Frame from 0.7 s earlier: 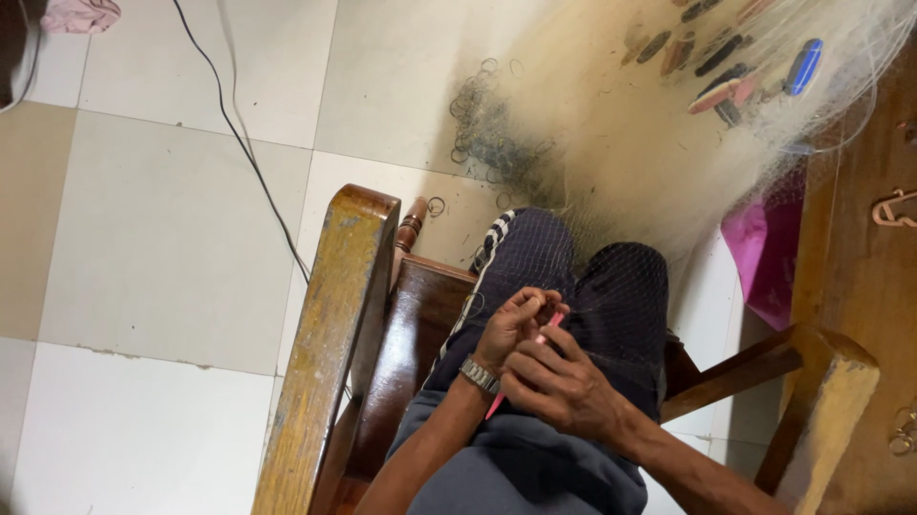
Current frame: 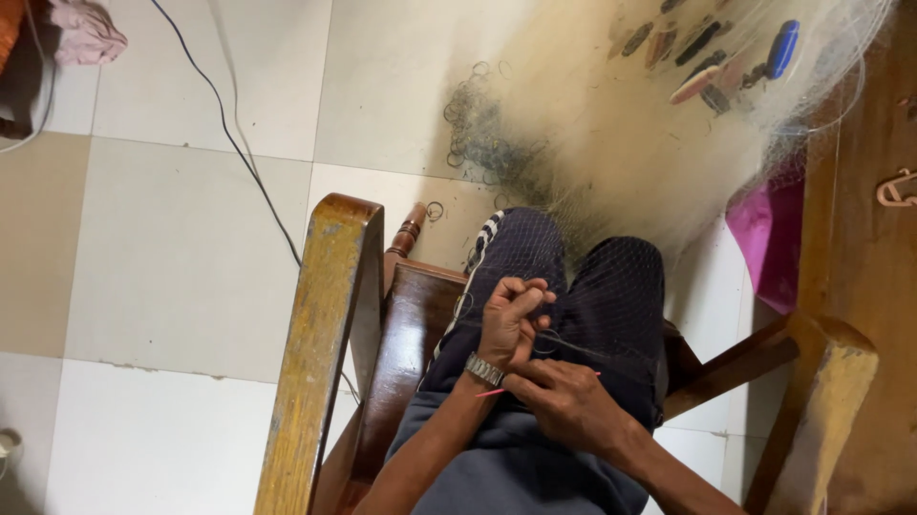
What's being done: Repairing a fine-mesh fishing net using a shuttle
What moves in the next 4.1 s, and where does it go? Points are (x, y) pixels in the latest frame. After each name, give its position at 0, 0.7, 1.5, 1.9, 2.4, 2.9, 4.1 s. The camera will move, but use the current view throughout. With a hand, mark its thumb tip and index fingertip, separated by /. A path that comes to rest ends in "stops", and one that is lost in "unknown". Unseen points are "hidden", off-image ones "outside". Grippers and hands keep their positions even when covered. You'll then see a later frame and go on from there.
pink netting shuttle: (513, 388) (513, 387) (569, 322) (592, 311) (568, 317) (561, 339) (571, 348)
fine-mesh translucent fishing net: (625, 143) (628, 132) (642, 123) (639, 119) (631, 118) (635, 118) (638, 121)
left hand: (540, 293)/(523, 292) (544, 282)/(525, 280) (561, 274)/(552, 262) (561, 271)/(549, 259) (554, 283)/(545, 269) (557, 295)/(559, 285) (556, 303)/(549, 296)
right hand: (521, 386)/(505, 383) (516, 385)/(510, 379) (566, 326)/(563, 328) (587, 320)/(580, 316) (568, 325)/(563, 315) (562, 345)/(558, 337) (572, 357)/(569, 347)

